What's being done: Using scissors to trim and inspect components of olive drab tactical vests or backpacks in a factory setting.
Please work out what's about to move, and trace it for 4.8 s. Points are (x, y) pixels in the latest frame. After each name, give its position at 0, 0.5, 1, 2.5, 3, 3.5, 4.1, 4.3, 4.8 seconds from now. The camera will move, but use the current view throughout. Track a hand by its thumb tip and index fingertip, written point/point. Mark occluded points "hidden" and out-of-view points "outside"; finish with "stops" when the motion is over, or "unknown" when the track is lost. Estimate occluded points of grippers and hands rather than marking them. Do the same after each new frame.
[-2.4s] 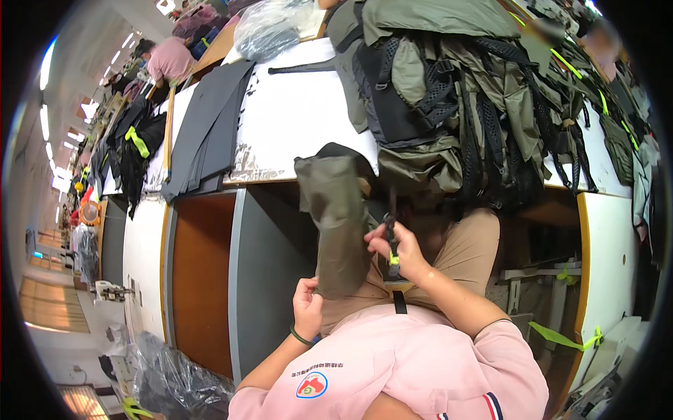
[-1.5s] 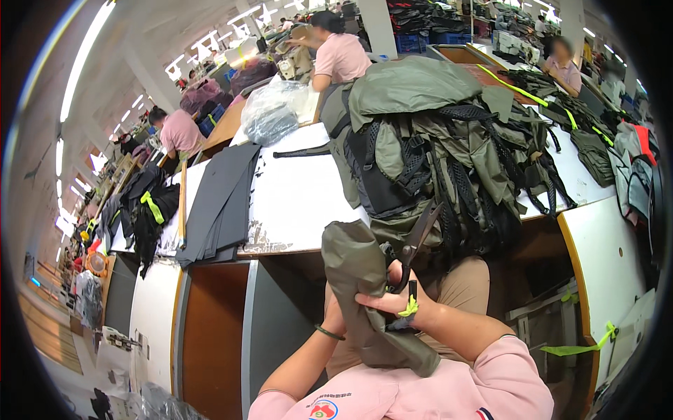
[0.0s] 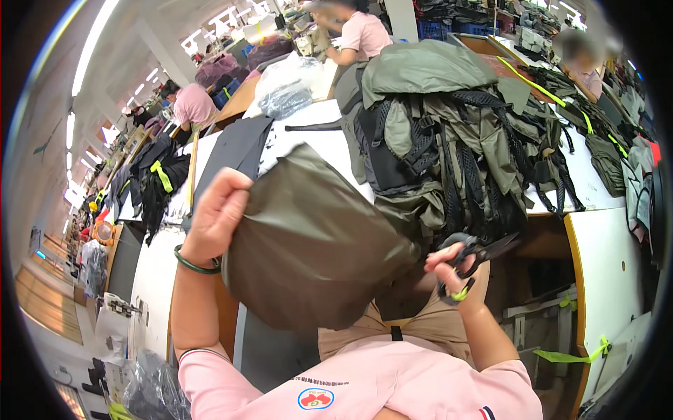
black-handled scissors: (478, 253) (409, 254) (428, 276) (421, 272) (423, 273) (430, 276) (429, 281) (428, 277) (397, 268)
olive backpack panel with straps: (316, 241) (365, 298) (364, 291) (365, 313) (366, 314) (364, 305) stops
left hand: (243, 195)/(251, 190) (359, 283)/(359, 285) (363, 294)/(366, 289) (376, 304)/(388, 298) (377, 307)/(389, 301) (370, 295)/(383, 290) (373, 294)/(384, 288) (372, 294)/(384, 286) (386, 289)/(385, 282)
right hand: (436, 269)/(449, 259) (393, 282)/(400, 266) (425, 302)/(433, 270) (437, 262)/(436, 244) (438, 263)/(440, 246) (441, 294)/(448, 264) (439, 296)/(449, 271) (436, 293)/(446, 268) (391, 291)/(395, 278)

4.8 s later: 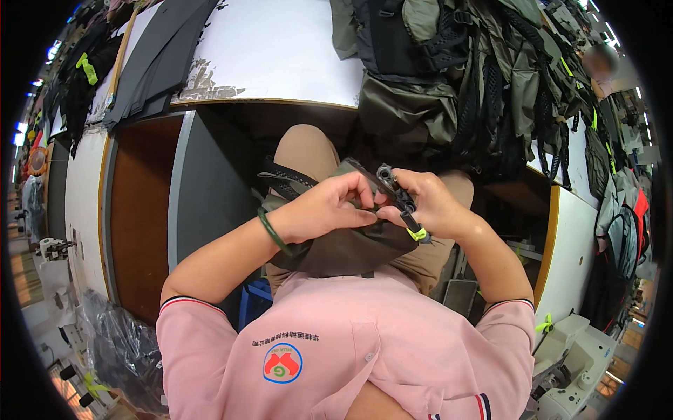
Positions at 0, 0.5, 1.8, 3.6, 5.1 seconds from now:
black-handled scissors: (391, 189) (431, 174) (416, 216) (403, 208) (383, 216)
olive backpack panel with straps: (342, 236) (344, 218) (333, 208) (341, 217) (311, 208)
left hand: (373, 216)/(371, 205) (298, 227)/(298, 217) (329, 235)/(317, 239) (321, 227)/(313, 216) (299, 236)/(296, 238)
right hand: (379, 220)/(385, 202) (403, 210)/(412, 197) (433, 215)/(444, 199) (404, 225)/(399, 209) (394, 226)/(406, 196)

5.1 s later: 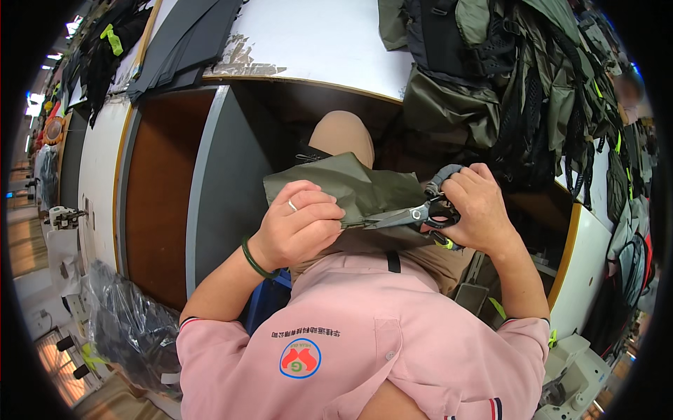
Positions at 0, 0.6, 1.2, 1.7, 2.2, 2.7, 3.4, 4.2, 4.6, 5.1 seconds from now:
black-handled scissors: (421, 213) (421, 210) (419, 217) (430, 203) (428, 207) (429, 212) (430, 211) (431, 199) (442, 177) (432, 151)
olive backpack panel with straps: (352, 197) (361, 200) (361, 198) (371, 200) (372, 199) stops
left hand: (335, 225)/(335, 227) (344, 229)/(340, 226) (351, 232)/(346, 233) (354, 224)/(364, 215) (362, 230)/(372, 219) (364, 233)/(375, 223) (364, 231)/(378, 219) (369, 223)/(379, 213) (368, 222)/(378, 213) (357, 207)/(358, 195)
right hand: (430, 224)/(446, 195) (432, 223)/(448, 198) (433, 231)/(449, 206) (446, 212)/(459, 187) (448, 219)/(462, 195) (446, 230)/(464, 206) (448, 227)/(466, 205) (458, 198)/(467, 179) (453, 196)/(472, 176) (405, 194)/(417, 185)

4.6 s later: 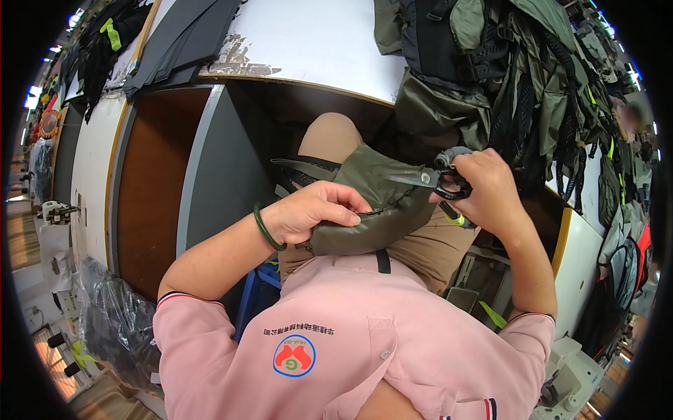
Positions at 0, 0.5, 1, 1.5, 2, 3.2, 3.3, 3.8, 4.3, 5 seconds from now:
black-handled scissors: (431, 178) (422, 154) (412, 188) (415, 182) (426, 186) (539, 40) (532, 27) (506, 28) (365, 195) (439, 171)
olive backpack panel with straps: (370, 204) (366, 201) (367, 204) (371, 204) (361, 192) hidden hidden hidden hidden hidden
olive backpack panel with straps: (538, 21) (538, 21) (538, 21) (538, 21) (538, 21) (538, 21) hidden hidden (393, 111) (328, 189)
left hand: (358, 222)/(367, 213) (346, 208)/(348, 195) (349, 212)/(349, 193) (357, 217)/(350, 198) (327, 214)/(327, 220) (244, 284)/(254, 279) (249, 281)/(257, 275) (300, 178)/(305, 185) (299, 121)/(308, 91) (209, 153)/(205, 136)
right hand: (442, 198)/(461, 178) (395, 196)/(407, 186) (434, 185)/(449, 175) (441, 174)/(456, 171) (440, 199)/(455, 180) (539, 49)/(550, 47) (537, 35)/(545, 31) (504, 34)/(513, 28) (366, 201)/(385, 186) (385, 195)/(403, 185)

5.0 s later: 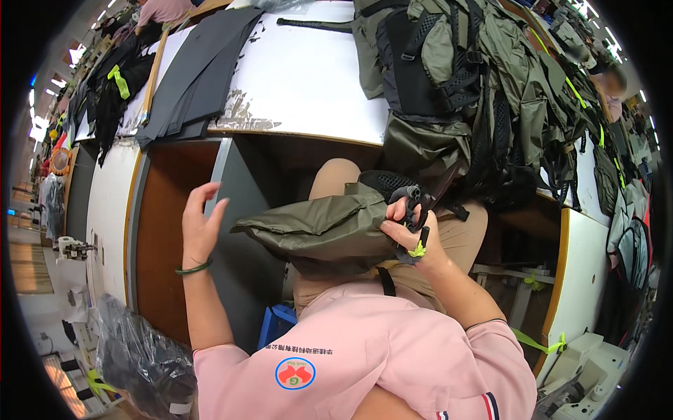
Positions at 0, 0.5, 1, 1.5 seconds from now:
black-handled scissors: (427, 202) (425, 226) (377, 210) (411, 204)
olive backpack panel with straps: (331, 229) (347, 231) (374, 245) (390, 250)
left hand: (224, 202)/(220, 186) (329, 215)/(329, 214) (364, 236)/(364, 231) (352, 256)/(349, 238)
right hand: (382, 229)/(397, 218) (396, 245)/(408, 239) (388, 226)/(397, 210) (397, 224)/(408, 206)

